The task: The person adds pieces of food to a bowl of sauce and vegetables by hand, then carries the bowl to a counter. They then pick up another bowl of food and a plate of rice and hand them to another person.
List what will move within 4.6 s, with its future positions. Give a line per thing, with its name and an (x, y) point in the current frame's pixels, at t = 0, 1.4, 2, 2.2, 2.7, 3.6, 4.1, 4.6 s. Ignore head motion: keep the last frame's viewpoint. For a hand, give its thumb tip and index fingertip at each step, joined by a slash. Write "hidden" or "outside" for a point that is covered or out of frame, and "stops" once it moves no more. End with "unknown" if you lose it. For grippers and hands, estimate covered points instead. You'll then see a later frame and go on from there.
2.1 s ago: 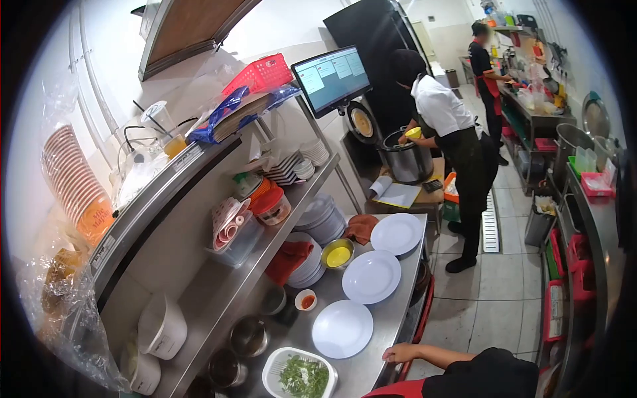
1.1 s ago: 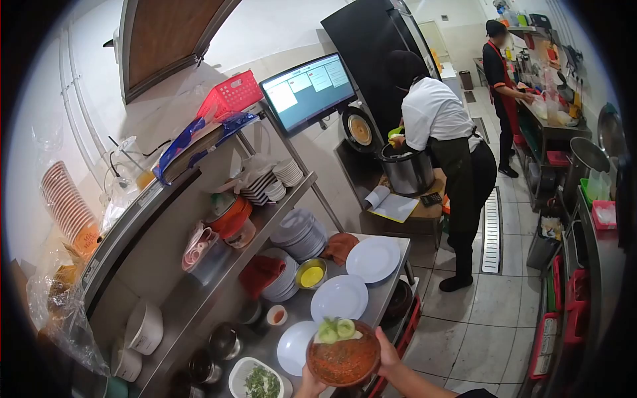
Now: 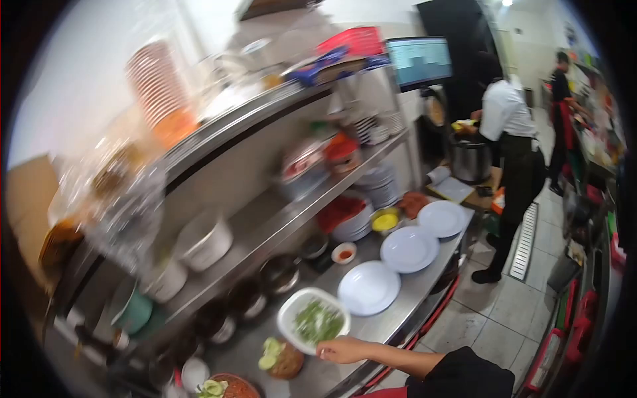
clay bowl of red sauce with cucumber: (229, 389) hidden outside outside outside outside outside outside
handful of fried meat pieces: hidden hidden (133, 393) outside outside outside outside outside
right hand: (324, 356)/(320, 353) (165, 362)/(162, 360) (134, 394)/(132, 391) (130, 394)/(126, 392) (171, 372)/(170, 368) (135, 394)/(135, 394) (167, 368)/(164, 363) (165, 370)/(160, 363)

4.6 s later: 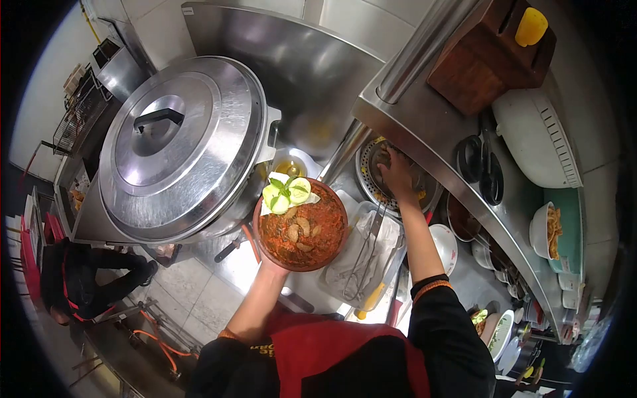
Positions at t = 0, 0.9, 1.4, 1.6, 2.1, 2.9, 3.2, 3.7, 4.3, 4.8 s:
red-handled metal tongs: (422, 223) (422, 223) (422, 223) (422, 223) (422, 223) (422, 223) (422, 223) (422, 223) (420, 214) (414, 196)
handful of fried meat pieces: hidden hidden (395, 170) (371, 199) (320, 237) (323, 232) (324, 231) hidden hidden hidden
left hand: (261, 205)/(282, 191) (259, 205)/(286, 190) (261, 208)/(282, 188) (274, 207)/(291, 193) (264, 209)/(287, 194) (265, 204)/(285, 190) (266, 203)/(291, 189) (261, 206)/(284, 191) (259, 210)/(281, 195) (261, 204)/(288, 190)
right hand: (383, 165)/(390, 151) (385, 159)/(387, 148) (400, 173)/(395, 165) (378, 205)/(369, 190) (395, 167)/(396, 157) (391, 176)/(388, 164) (376, 185)/(376, 174) (437, 176)/(441, 172) (429, 227)/(431, 223) (411, 154)/(415, 144)

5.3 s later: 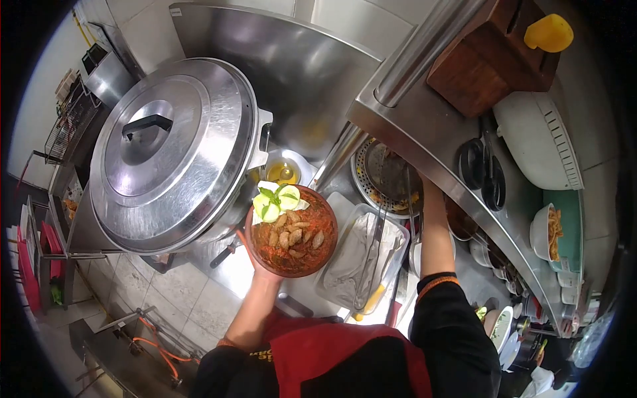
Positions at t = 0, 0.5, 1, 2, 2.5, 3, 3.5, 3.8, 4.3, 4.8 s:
clay bowl of red sauce with cucumber: (292, 231) (296, 229) (291, 230) (293, 229) (272, 256) (249, 281) (122, 351) (97, 362) (55, 311) (53, 272)
left hand: (243, 220)/(265, 201) (256, 221)/(274, 206) (239, 224)/(262, 202) (253, 220)/(272, 206) (227, 246)/(259, 219) (202, 285)/(236, 252) (115, 366)/(106, 342) (96, 378)/(87, 359) (53, 323)/(48, 307) (49, 282)/(49, 269)
right hand: (408, 155)/(411, 148) (377, 174)/(380, 162) (395, 152)/(398, 139) (395, 165)/(388, 147) (366, 187)/(365, 176) (349, 287)/(342, 271) (169, 334)/(157, 336) (92, 302)/(87, 301) (54, 216)/(53, 211) (66, 211)/(67, 204)

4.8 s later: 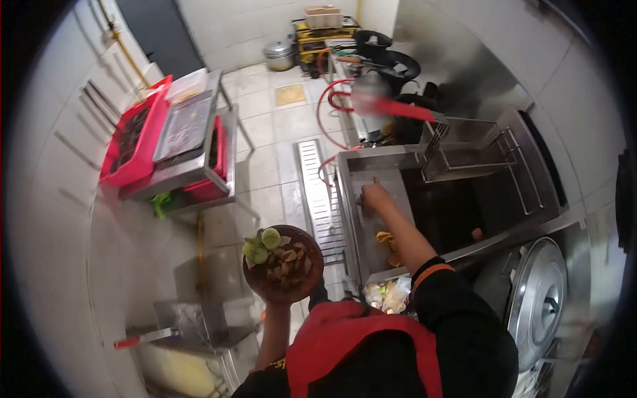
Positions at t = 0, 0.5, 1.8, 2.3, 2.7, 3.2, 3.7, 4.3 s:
clay bowl of red sauce with cucumber: (284, 264) (306, 203) hidden hidden (303, 209) (312, 211) (310, 213) (329, 211)
left hand: (250, 262)/(265, 243) (288, 193)/(300, 182) unknown
right hand: (359, 202)/(366, 195) (323, 198)/(325, 186) (392, 183)/(392, 174) (385, 186)/(383, 182) (382, 209)/(378, 205) (367, 197)/(366, 191) (368, 191)/(368, 187) (373, 199)/(372, 192)

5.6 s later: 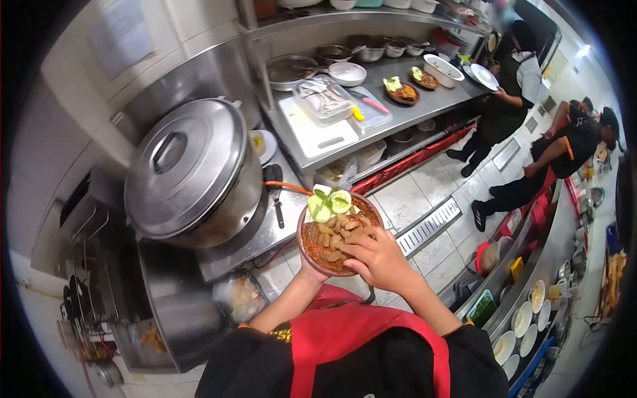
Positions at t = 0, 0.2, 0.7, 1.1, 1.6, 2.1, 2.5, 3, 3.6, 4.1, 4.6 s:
clay bowl of red sauce with cucumber: (340, 233) (366, 198) (432, 131) (449, 107) (457, 107) (472, 113) (512, 164) (554, 253) (591, 284) hidden hidden
clay bowl of meat pieces with cucumber: (424, 79) (424, 79) (424, 79) (424, 79) (423, 80) (423, 84) (485, 129) (531, 213) (569, 251) (601, 275) (607, 283)
left hand: (310, 213)/(342, 203) (344, 173)/(371, 171) (424, 103)/(442, 109) (443, 84)/(457, 90) (430, 82)/(424, 85) (429, 85)/(426, 88) (489, 126)/(487, 128) (535, 196)/(532, 202) (573, 236)/(570, 242) (602, 265)/(600, 269) (607, 277)/(606, 280)
right hand: (352, 259)/(347, 246) (394, 204)/(391, 192) (450, 127)/(450, 117) (475, 101)/(467, 103) (477, 100)/(467, 102) (492, 110)/(483, 109) (529, 167)/(522, 162) (564, 262)/(560, 261) (594, 292)/(593, 290) unknown

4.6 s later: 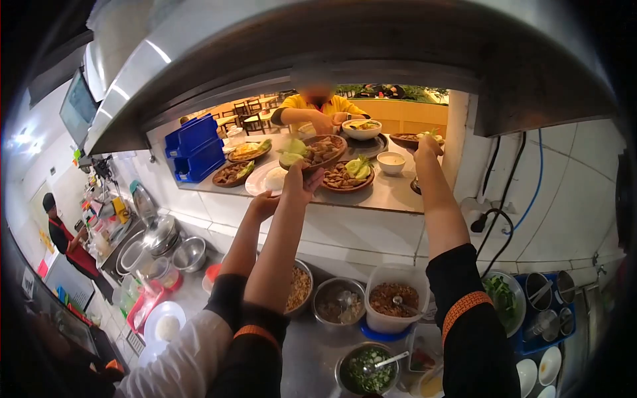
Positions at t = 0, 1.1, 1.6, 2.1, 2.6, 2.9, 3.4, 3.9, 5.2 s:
clay bowl of red sauce with cucumber: (414, 140) (419, 150) (424, 149) (424, 149) (424, 149) (424, 149) (424, 149) (424, 149) hidden
clay bowl of meat pieces with cucumber: (315, 153) (310, 137) (336, 126) (341, 142) (348, 141) (345, 140) (337, 142) (337, 142) hidden
left hand: (303, 162)/(308, 163) (296, 142)/(301, 145) (315, 145)/(318, 146) (307, 189)/(305, 181) (309, 188)/(307, 185) (309, 188)/(307, 185) (314, 214)/(310, 200) unknown
right hand: (426, 135)/(432, 147) (423, 123)/(428, 132) (362, 121)/(353, 121) (356, 128)/(359, 129) (361, 127)/(364, 127) (351, 121)/(352, 120) (301, 252)/(285, 237) outside unknown

